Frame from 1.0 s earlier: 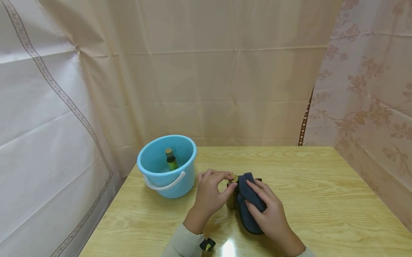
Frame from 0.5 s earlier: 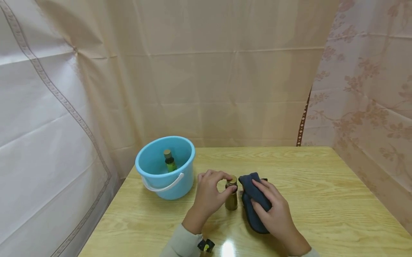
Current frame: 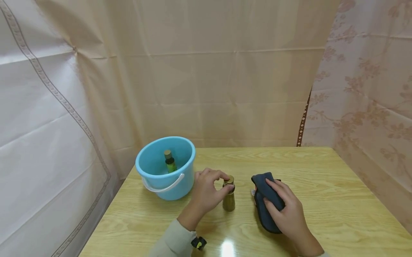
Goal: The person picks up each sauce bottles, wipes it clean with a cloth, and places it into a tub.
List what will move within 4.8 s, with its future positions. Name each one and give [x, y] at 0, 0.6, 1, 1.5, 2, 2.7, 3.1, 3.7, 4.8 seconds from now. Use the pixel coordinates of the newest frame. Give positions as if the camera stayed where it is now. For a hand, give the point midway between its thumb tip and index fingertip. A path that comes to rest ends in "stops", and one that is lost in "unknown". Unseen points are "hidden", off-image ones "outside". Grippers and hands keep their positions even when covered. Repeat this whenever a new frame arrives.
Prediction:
brown sauce bottle with gold cap: [229, 194] [224, 188] [217, 175] [203, 154] [187, 142] [181, 157] [179, 163] stops
left hand: [233, 183] [229, 175] [222, 162] [208, 138] [190, 124] [182, 144] [180, 154] [178, 159] [179, 161]
right hand: [266, 189] [274, 188] stops

